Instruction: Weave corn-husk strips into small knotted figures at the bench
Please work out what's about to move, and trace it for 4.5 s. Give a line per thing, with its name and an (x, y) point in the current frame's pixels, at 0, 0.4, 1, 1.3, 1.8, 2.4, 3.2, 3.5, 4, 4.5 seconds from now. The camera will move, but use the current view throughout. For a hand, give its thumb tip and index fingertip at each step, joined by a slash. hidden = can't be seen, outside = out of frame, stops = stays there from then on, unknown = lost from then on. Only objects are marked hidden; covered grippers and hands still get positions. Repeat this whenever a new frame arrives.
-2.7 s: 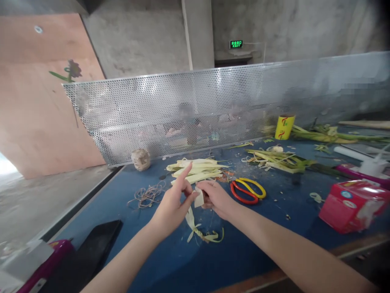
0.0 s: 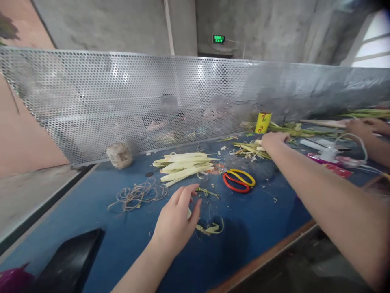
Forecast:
broad green corn-husk strip: hidden hidden (242, 146) (213, 161) (191, 172) (183, 178) (181, 175) (175, 173) (183, 178) (186, 174)
scissors with red and yellow handles: (234, 178) (234, 178) (234, 178) (234, 178) (234, 178) (228, 175) (233, 173) (238, 203) (234, 206) (231, 204)
left hand: (198, 202)/(199, 187) (196, 201)/(199, 189) (196, 199)/(198, 191) (192, 191)/(190, 186) (186, 184)/(180, 175) (186, 185)/(171, 168) (177, 182)/(163, 162) (170, 179)/(151, 159) (178, 184)/(160, 159) (179, 184)/(158, 158)
right hand: (257, 140)/(262, 140) (248, 126)/(253, 126) (235, 138)/(233, 139) (209, 152)/(210, 150) (192, 162)/(195, 161) (226, 180)/(226, 178) (232, 177)/(236, 172) (229, 183)/(224, 217) (225, 184)/(221, 225) (223, 190)/(220, 217)

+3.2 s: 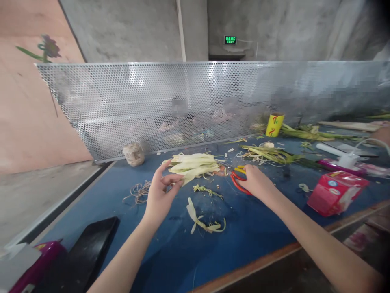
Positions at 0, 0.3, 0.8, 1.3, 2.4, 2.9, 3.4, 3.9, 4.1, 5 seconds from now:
broad green corn-husk strip: (186, 174) (181, 172) (188, 177) (191, 174) (188, 178) (184, 181) (185, 184) (185, 185) (185, 185) (163, 178)
scissors with red and yellow handles: (238, 176) (238, 203) (234, 206) (232, 204) hidden (225, 214) (231, 217) (231, 219) (232, 219) (234, 217)
left hand: (183, 181)/(171, 161) (177, 177)/(160, 158) (184, 182)/(168, 158) (184, 182)/(167, 158) (187, 183)/(172, 162) (186, 182)/(173, 164) (188, 184)/(176, 165) (188, 184)/(177, 166) (188, 184)/(177, 166) (186, 189)/(180, 166)
right hand: (237, 180)/(242, 175) (231, 184)/(224, 216) (227, 185)/(221, 223) (224, 190)/(222, 215) unknown

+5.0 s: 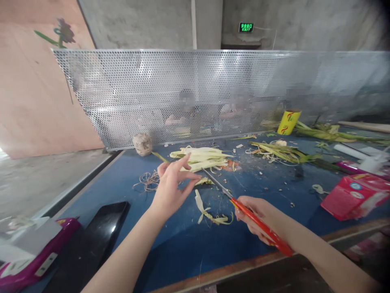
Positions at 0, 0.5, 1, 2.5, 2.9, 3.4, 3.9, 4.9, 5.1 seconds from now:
broad green corn-husk strip: (174, 167) (182, 189) (188, 163) (183, 173) (184, 174) (182, 168) (183, 167) (173, 162) (178, 164)
scissors with red and yellow handles: (244, 210) (236, 183) (214, 167) (222, 191) (222, 191) (221, 190) (221, 191) (226, 188) (226, 189)
left hand: (195, 179)/(192, 155) (199, 214)/(208, 228) (187, 167)/(173, 152) (183, 164)/(177, 157) (185, 165)/(177, 157) (182, 164)/(175, 157) (183, 164)/(176, 157) (171, 158)/(165, 155) (177, 161)/(169, 154)
right hand: (230, 212)/(241, 219) (216, 190)/(224, 187) (198, 170)/(205, 168) (215, 200)/(216, 189) (216, 202)/(219, 194) (214, 196)/(225, 194) (215, 200)/(223, 193) (217, 196)/(217, 183) (215, 197)/(218, 187)

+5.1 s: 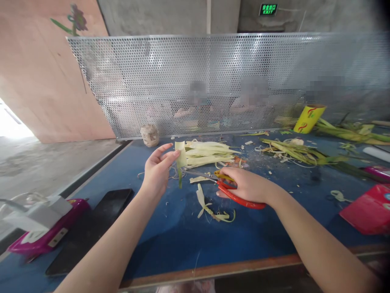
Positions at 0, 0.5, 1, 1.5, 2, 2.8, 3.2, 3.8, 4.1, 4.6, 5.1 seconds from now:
broad green corn-husk strip: (180, 156) (190, 163) (191, 162) (181, 156) (181, 156) (170, 151) (171, 152) (174, 153) (178, 154) (187, 160) (202, 181)
scissors with red and yellow handles: (229, 186) (226, 187) (226, 186) (240, 172) (261, 194) (267, 192) stops
pale corn-husk offcut: (199, 179) (199, 179) (199, 179) (199, 179) (199, 179) (195, 181) (194, 181) (190, 180) (208, 156) (252, 137) hidden
pointed green corn-husk tip: hidden hidden hidden (194, 208) (194, 208) (199, 189) (201, 183) (199, 179) (212, 163) (261, 131) hidden
left hand: (179, 152)/(171, 145) (189, 158)/(182, 150) (191, 159)/(183, 151) (179, 153)/(171, 149) (182, 154)/(173, 150) (168, 150)/(161, 147) (170, 151)/(162, 147) (174, 151)/(165, 148) (179, 154)/(170, 149) (189, 160)/(181, 156) (206, 173)/(199, 167)
right hand: (216, 193)/(220, 183) (217, 196)/(222, 189) (217, 197)/(228, 192) (232, 171)/(242, 173) (248, 182)/(253, 183) (203, 177)/(202, 179) (204, 180)/(203, 181) (197, 180)/(197, 181) (211, 154)/(209, 158) (251, 138)/(247, 141) (202, 168)/(200, 167)

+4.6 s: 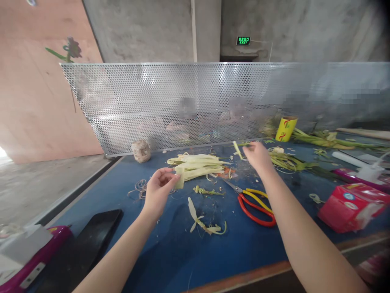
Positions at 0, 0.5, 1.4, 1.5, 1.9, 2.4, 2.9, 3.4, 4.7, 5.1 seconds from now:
broad green corn-husk strip: (179, 177) (194, 196) (191, 206) (193, 215) (196, 224) (194, 219) (195, 224) (194, 206) stops
left hand: (181, 176)/(173, 172) (197, 188)/(190, 182) (196, 193)/(195, 180) (197, 198)/(197, 183) (199, 205)/(198, 184) (197, 203)/(197, 179) (197, 206)/(195, 179) (190, 192)/(181, 172) (193, 195)/(188, 177) (192, 197)/(184, 170)
right hand: (237, 151)/(234, 154) (194, 183)/(192, 182) (196, 195)/(197, 194) (198, 199)/(199, 198) (199, 206)/(201, 205) (199, 203)/(200, 202) (198, 202)/(199, 202) (195, 192)/(193, 193) (197, 195)/(192, 196) (196, 195)/(188, 195)

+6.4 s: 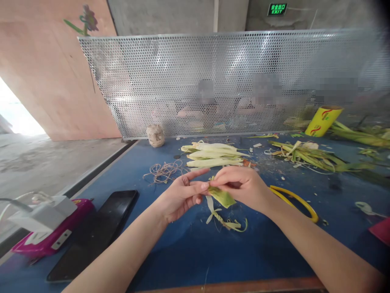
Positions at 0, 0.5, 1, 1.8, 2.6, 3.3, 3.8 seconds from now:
broad green corn-husk strip: (221, 196) (212, 199) (212, 200) (215, 202) (212, 211) (212, 207) (216, 214)
left hand: (211, 185)/(209, 170) (213, 187)/(208, 165) (213, 187)/(201, 162) (209, 193)/(206, 176) (217, 193)/(209, 168) (215, 185)/(208, 165) (217, 199)/(210, 175)
right hand: (216, 187)/(209, 188) (212, 187)/(205, 184) (212, 187)/(201, 182) (216, 192)/(207, 197) (213, 190)/(208, 191) (211, 193)/(212, 201) (214, 199)/(216, 207)

